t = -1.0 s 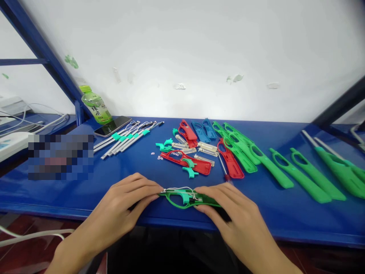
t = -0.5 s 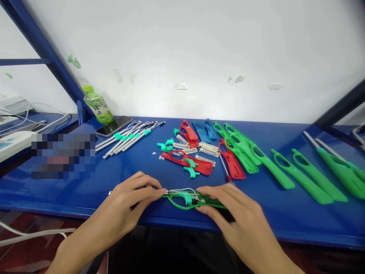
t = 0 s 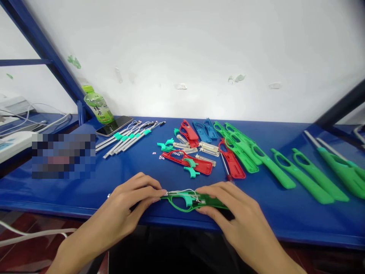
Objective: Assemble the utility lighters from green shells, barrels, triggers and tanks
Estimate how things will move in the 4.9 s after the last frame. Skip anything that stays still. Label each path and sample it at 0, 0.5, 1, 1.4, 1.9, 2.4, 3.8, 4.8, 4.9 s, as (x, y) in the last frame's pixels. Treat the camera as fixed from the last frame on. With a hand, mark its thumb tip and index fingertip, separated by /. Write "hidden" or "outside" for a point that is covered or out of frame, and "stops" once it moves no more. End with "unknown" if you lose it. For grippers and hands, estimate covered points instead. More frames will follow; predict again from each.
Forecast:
left hand: (155, 193)/(168, 197) (154, 194)/(168, 198) (152, 194)/(171, 196) (148, 193)/(171, 194) (146, 196)/(170, 196) (144, 196)/(170, 196) (143, 193)/(171, 194) stops

